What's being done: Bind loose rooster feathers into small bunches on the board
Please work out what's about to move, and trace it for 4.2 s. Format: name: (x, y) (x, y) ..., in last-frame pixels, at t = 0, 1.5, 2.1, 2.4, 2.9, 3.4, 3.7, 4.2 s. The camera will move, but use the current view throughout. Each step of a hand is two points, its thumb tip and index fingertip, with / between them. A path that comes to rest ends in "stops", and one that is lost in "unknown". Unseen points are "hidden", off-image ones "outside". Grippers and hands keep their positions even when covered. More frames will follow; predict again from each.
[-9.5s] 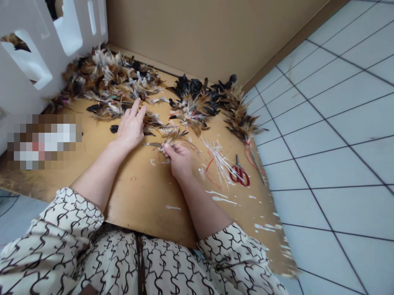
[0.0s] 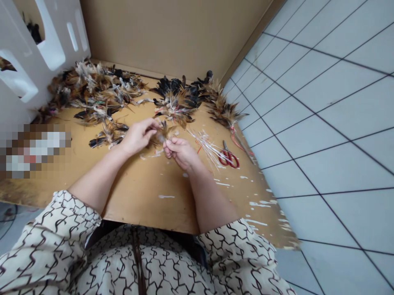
small bunch of brown rooster feathers: (161, 138) (179, 128) (164, 134) (159, 141) (179, 125) stops
left hand: (152, 131)/(157, 128) (154, 137)/(158, 139) (154, 136)/(158, 138) (151, 133)/(154, 135) (131, 118)/(134, 117) (136, 137)/(143, 137) (131, 121)/(135, 122) (130, 114)/(128, 116)
right hand: (163, 140)/(165, 146) (176, 132)/(175, 138) (167, 139)/(168, 146) (163, 144)/(165, 149) (177, 130)/(177, 139) (174, 130)/(175, 139) stops

